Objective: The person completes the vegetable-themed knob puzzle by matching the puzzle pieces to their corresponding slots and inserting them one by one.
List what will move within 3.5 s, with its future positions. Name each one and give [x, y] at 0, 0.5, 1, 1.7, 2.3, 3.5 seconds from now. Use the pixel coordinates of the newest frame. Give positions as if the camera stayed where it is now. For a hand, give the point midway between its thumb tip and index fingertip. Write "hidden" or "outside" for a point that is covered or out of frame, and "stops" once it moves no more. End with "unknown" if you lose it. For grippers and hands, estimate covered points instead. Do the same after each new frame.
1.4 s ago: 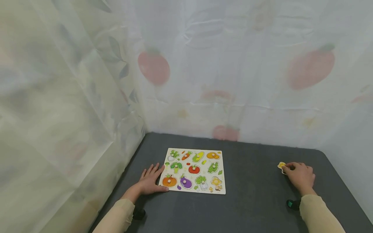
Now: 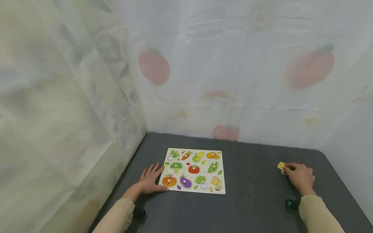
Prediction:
yellow mushroom puzzle piece: [282, 167] [278, 164] [257, 162] [237, 169] [223, 177] [217, 183]
right hand: [283, 168] [278, 165] [257, 163] [234, 170] [220, 178] [213, 184]

